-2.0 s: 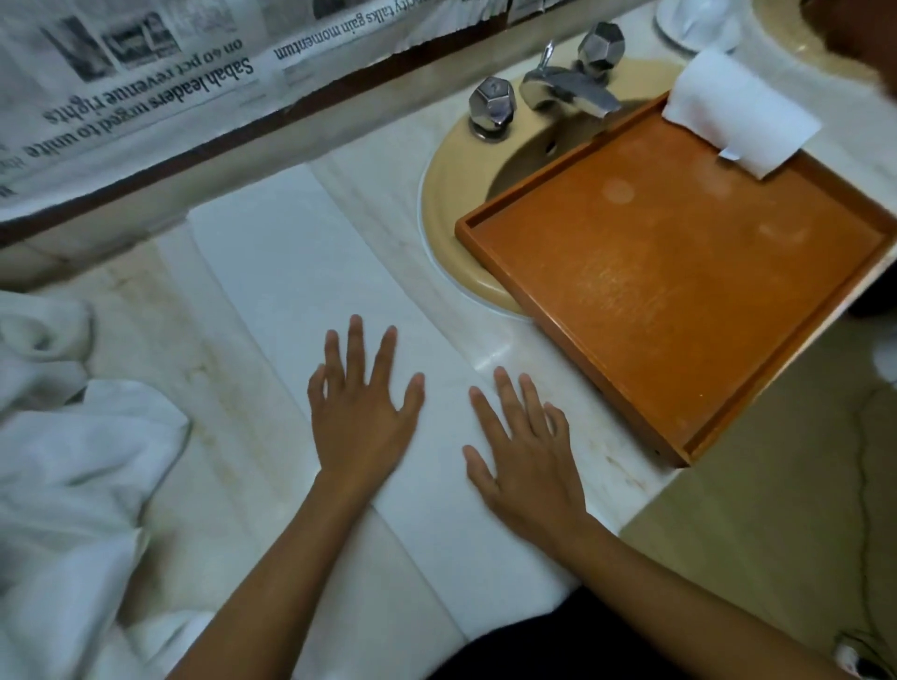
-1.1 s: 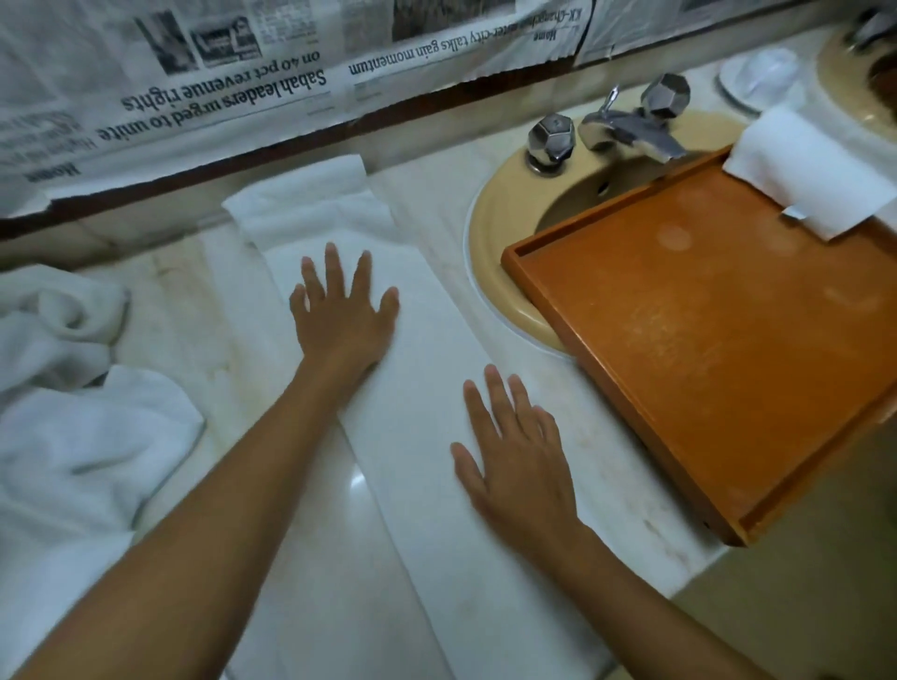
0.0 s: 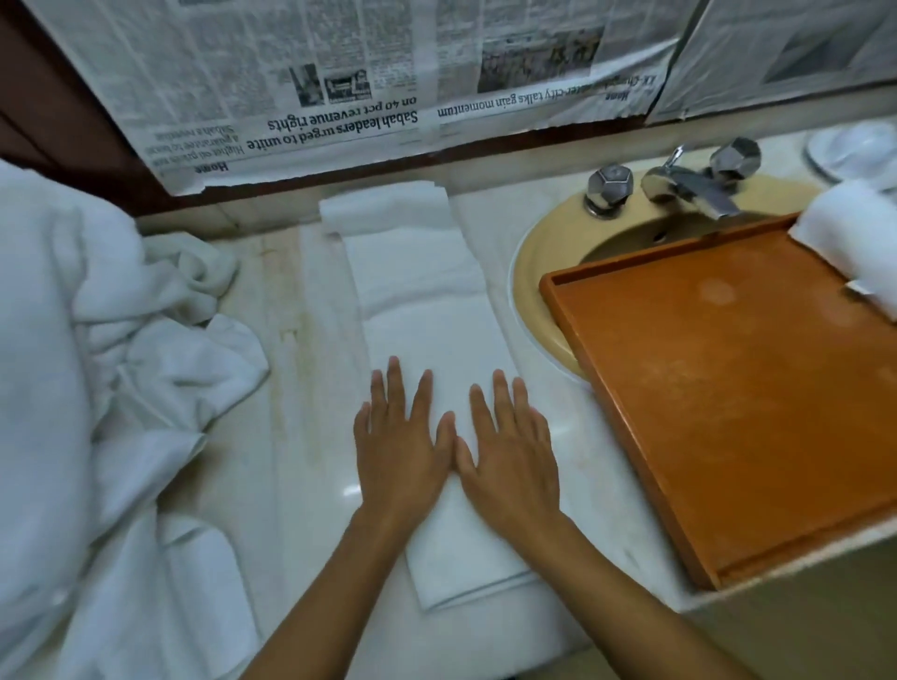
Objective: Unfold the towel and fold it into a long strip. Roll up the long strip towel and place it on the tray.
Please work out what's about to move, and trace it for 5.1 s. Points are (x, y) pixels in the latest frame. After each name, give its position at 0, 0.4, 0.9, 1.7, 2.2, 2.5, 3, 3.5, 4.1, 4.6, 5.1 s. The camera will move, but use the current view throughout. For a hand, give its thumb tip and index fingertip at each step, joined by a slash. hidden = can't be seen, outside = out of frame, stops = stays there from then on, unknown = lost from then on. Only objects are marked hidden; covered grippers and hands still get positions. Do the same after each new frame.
white hand towel: (443, 381) (450, 396) (452, 400) (444, 396) stops
left hand: (446, 412)/(423, 368) (454, 627)/(428, 561) (477, 667)/(484, 600) (429, 647)/(420, 625) (411, 612)/(406, 630) (414, 602)/(403, 627) (400, 628)/(421, 606) (433, 648)/(446, 608) (431, 620)/(428, 599) (413, 562)/(406, 567) (398, 581)/(414, 573)
right hand: (460, 436)/(480, 384) (527, 587)/(527, 524) (512, 634)/(503, 590) (556, 609)/(536, 590) (553, 579)/(544, 573) (570, 569)/(554, 575) (564, 591)/(540, 580) (555, 617)/(512, 585) (554, 577)/(521, 563) (541, 548)/(531, 554) (549, 568)/(516, 544)

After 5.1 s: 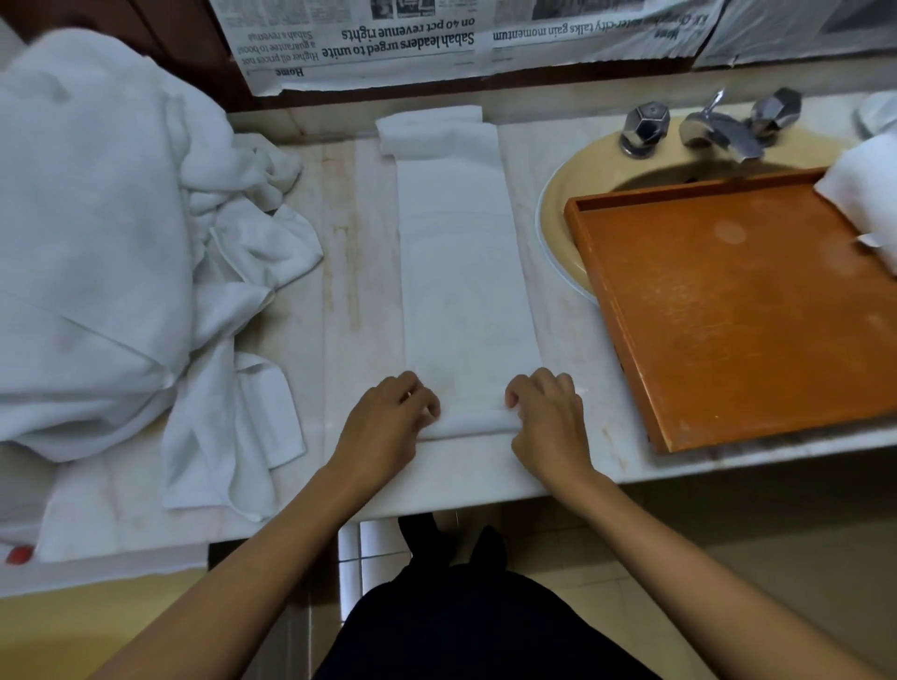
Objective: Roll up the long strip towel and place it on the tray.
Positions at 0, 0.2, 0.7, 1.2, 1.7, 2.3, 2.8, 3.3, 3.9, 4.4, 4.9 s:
white hand towel: (462, 283) (462, 285) (462, 283) (460, 284) (460, 281) (456, 286) (457, 302) (457, 301) (457, 295) (457, 289) (457, 287)
left hand: (412, 423)/(426, 415) (407, 428)/(443, 416) (434, 425)/(438, 414) (426, 403)/(434, 392) (426, 420)/(432, 403) (416, 427)/(427, 407) (416, 426)/(429, 417) (400, 433)/(424, 424) (426, 424)/(424, 413) (416, 388)/(425, 380) (420, 422)/(446, 398)
right hand: (534, 429)/(510, 405) (535, 436)/(507, 421) (534, 422)/(509, 408) (516, 405)/(498, 398) (520, 418)/(502, 401) (513, 419)/(498, 400) (510, 446)/(498, 433) (509, 454)/(496, 430) (502, 425)/(501, 411) (482, 431)/(478, 410) (506, 417)/(477, 391)

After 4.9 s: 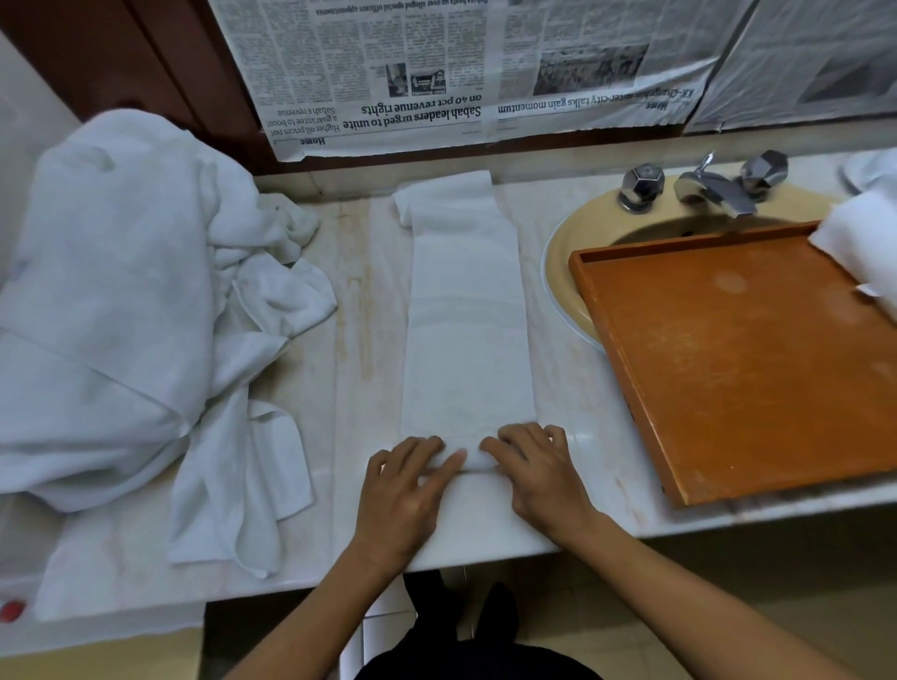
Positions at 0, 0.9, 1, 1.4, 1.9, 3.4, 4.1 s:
white hand towel: (467, 336) (470, 344) (469, 344) (470, 339) (466, 363) (471, 383) (470, 371)
left hand: (430, 472)/(457, 447) (446, 426)/(451, 424) (438, 420)/(451, 417) (463, 453)/(466, 422) (480, 475)/(479, 453) (460, 474)/(473, 460) (447, 481)/(458, 444)
right hand: (518, 466)/(488, 440) (488, 481)/(489, 451) (493, 471)/(487, 446) (496, 460)/(484, 434) (495, 465)/(489, 453) (517, 470)/(504, 457) (524, 478)/(513, 446)

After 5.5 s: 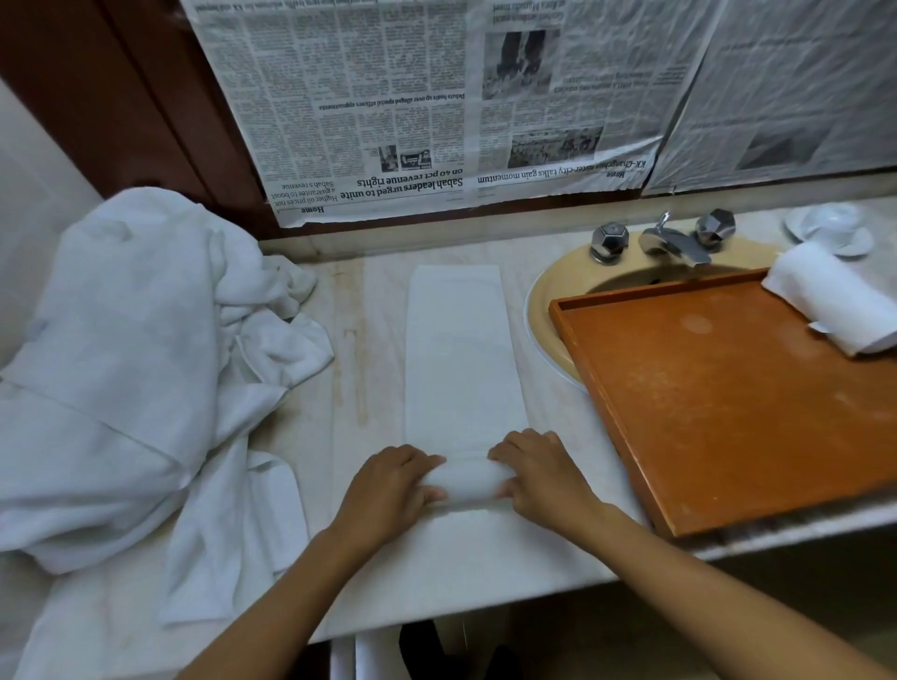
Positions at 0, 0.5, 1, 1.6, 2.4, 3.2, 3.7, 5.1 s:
white hand towel: (462, 404) (467, 427) (466, 418) (464, 430) (467, 440) (464, 438) (466, 441) (473, 472)
left hand: (444, 488)/(441, 459) (438, 505)/(438, 498) (436, 505)/(439, 467) (430, 455)/(425, 458) (444, 511)/(434, 474) (452, 499)/(433, 462) (446, 478)/(435, 446) (449, 491)/(437, 455)
right hand: (500, 490)/(493, 461) (502, 513)/(493, 498) (500, 514)/(500, 475) (501, 461)/(494, 447) (513, 523)/(508, 472) (513, 469)/(516, 466) (516, 500)/(514, 449) (515, 513)/(513, 462)

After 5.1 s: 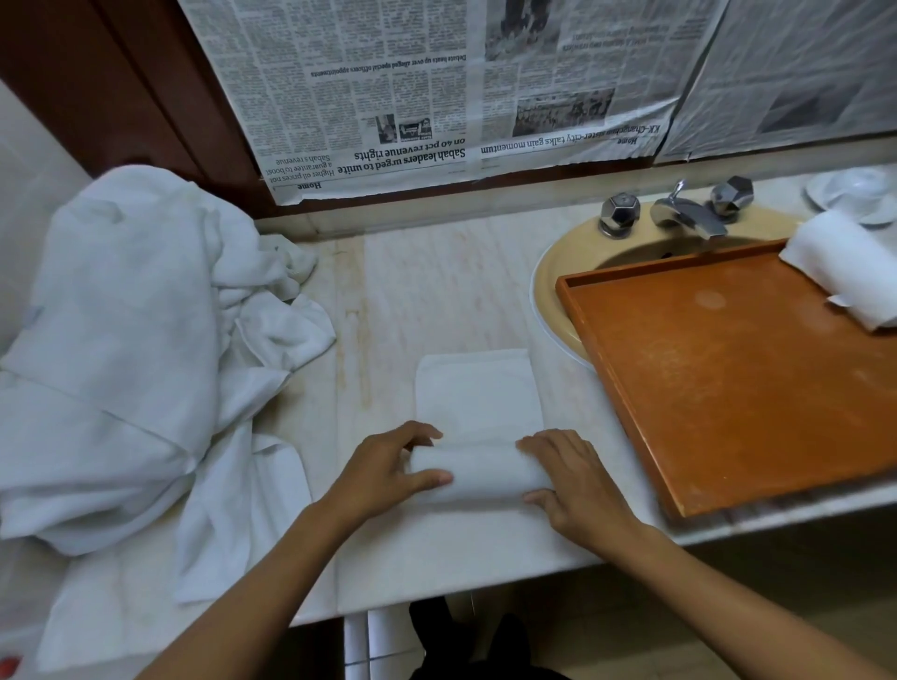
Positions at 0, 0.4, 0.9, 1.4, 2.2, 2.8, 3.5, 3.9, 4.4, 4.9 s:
white hand towel: (479, 454) (485, 465) (486, 463) (481, 458) (478, 459) (469, 415) (466, 396) (537, 337) (778, 313) (833, 266)
left hand: (455, 474)/(443, 438) (451, 449)/(438, 438) (455, 504)/(445, 467) (454, 495)/(444, 437) (452, 500)/(444, 456) (441, 386)/(444, 398) (484, 408)/(477, 410) (556, 353)/(507, 354) (801, 318)/(732, 332) (838, 275)/(771, 285)
right hand: (522, 494)/(520, 444) (525, 472)/(517, 452) (532, 475)/(529, 456) (522, 490)/(518, 435) (523, 474)/(524, 450) (497, 411)/(502, 387) (485, 408)/(505, 407) (559, 357)/(569, 383) (791, 318)/(808, 339) (869, 271)/(885, 247)

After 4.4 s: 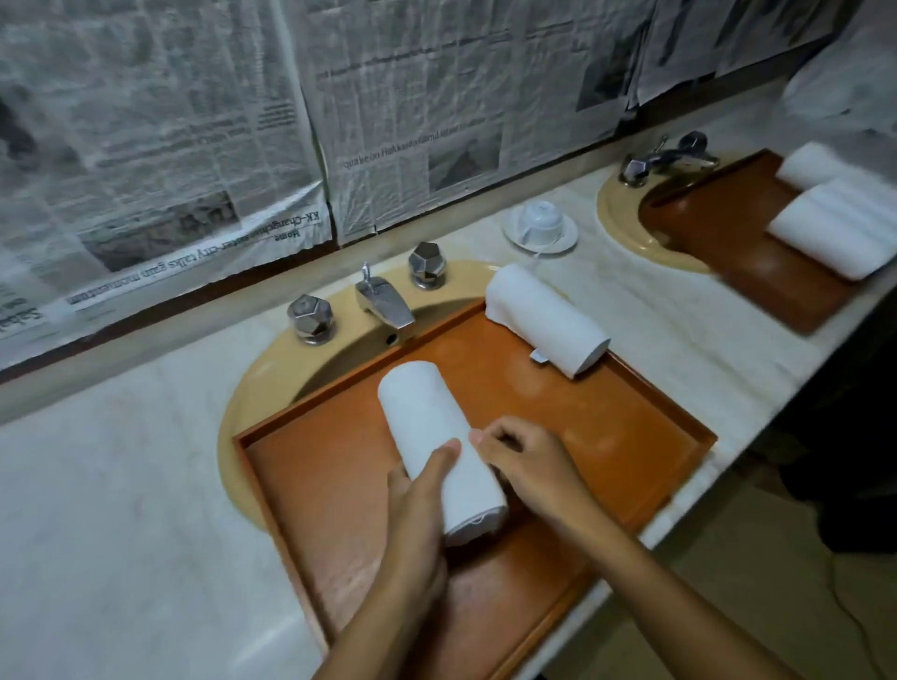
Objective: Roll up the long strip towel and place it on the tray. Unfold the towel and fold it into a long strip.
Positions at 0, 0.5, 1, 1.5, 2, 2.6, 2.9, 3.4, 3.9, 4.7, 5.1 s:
white hand towel: (440, 449) (514, 333) (526, 325) (525, 334) hidden hidden hidden hidden hidden hidden hidden
left hand: (467, 442)/(437, 446) (527, 334)/(481, 355) (535, 318)/(480, 350) (435, 440)/(422, 415) outside outside unknown
right hand: (469, 434)/(485, 460) (550, 322)/(559, 289) (554, 323)/(564, 290) (462, 433)/(452, 403) outside outside outside unknown

